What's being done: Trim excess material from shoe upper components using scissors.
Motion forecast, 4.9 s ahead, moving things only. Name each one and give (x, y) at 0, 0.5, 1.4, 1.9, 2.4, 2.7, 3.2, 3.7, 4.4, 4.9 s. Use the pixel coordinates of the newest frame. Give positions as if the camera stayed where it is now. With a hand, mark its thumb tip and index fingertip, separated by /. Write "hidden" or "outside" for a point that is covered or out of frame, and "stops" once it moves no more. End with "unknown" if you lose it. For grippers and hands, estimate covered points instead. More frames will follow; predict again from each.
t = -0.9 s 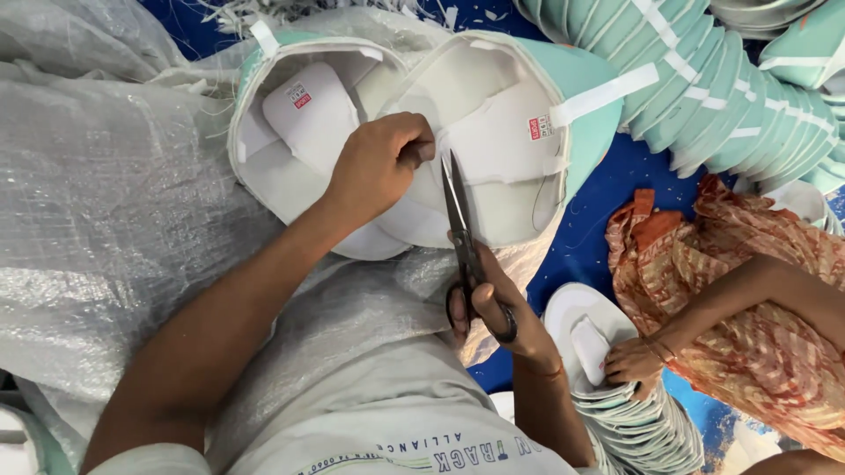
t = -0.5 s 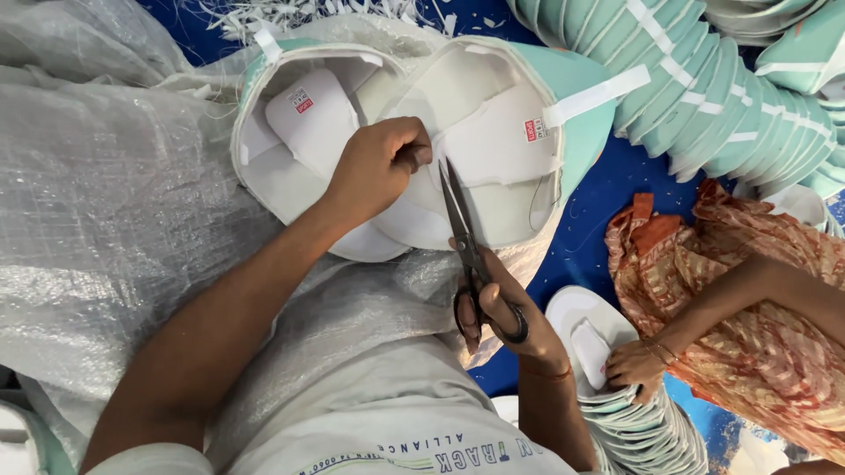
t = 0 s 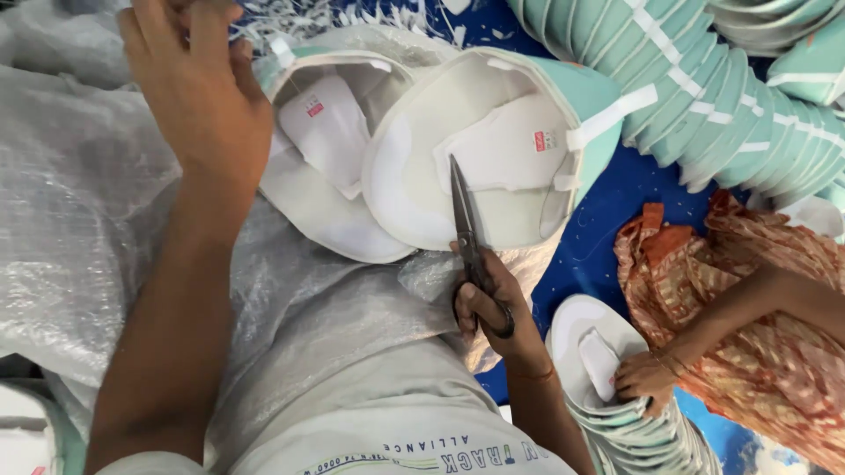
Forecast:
black-handled metal scissors: (470, 251) (624, 272) (608, 164) (569, 148) (587, 146) (599, 152) (572, 154) (553, 149) (533, 155) (527, 149)
mint and white shoe upper with pull loop: (486, 149) (516, 172) (438, 136) (429, 131) (422, 173) (429, 180) (418, 174) (404, 176) stops
left hand: (253, 56)/(251, 31) (425, 172)/(429, 135) (487, 224)/(482, 216) (464, 210)/(451, 150) (459, 209)/(445, 234) (419, 171)/(424, 199) (453, 206)/(443, 200) (367, 179)/(361, 184) outside outside
right hand: (462, 286)/(451, 247) (558, 282)/(611, 253) (530, 194)/(578, 176) (519, 181)/(563, 168) (505, 187)/(553, 166) (504, 189)/(560, 166) (490, 187)/(539, 166) (473, 189)/(527, 160) (470, 188)/(515, 164) (470, 189)/(513, 161)

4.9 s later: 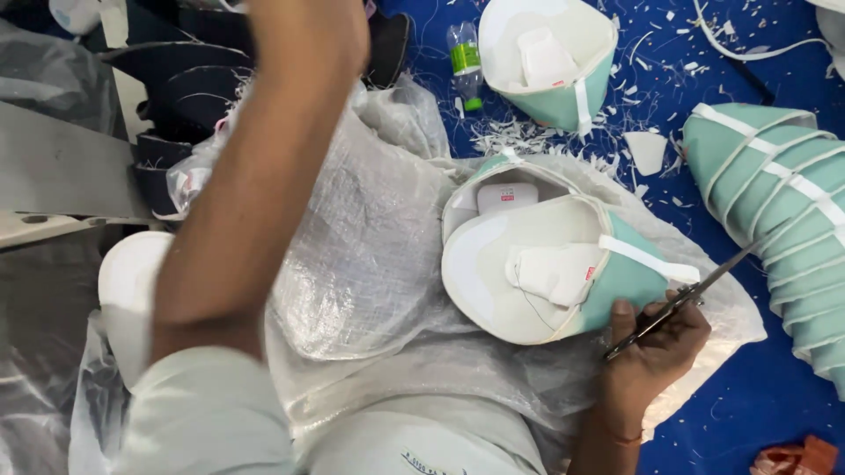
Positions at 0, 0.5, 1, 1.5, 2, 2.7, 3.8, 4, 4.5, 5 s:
black-handled metal scissors: (689, 293) (699, 299) (679, 300) (668, 311) (664, 311) (664, 308) (647, 287) (659, 316) (641, 351) (574, 388)
mint and white shoe upper with pull loop: (557, 269) (560, 272) (552, 278) (556, 266) (551, 260) (550, 257) (535, 251) (540, 261) (547, 239) (546, 236)
left hand: outside (430, 3)/(436, 9) (556, 295)/(567, 276) (572, 308)/(570, 295) (552, 280)/(553, 275) (526, 303)/(547, 294) (530, 296)/(529, 285) (541, 325)/(548, 294) (555, 294)/(551, 293) (546, 291)/(563, 274)
right hand: (619, 303)/(671, 299) (624, 307)/(675, 307) (615, 315)/(670, 311) (605, 312)/(660, 313) (601, 310)/(656, 313) (597, 309)/(658, 311) (592, 303)/(645, 296) (601, 334)/(654, 325) (590, 380)/(623, 346) (607, 446)/(547, 397)

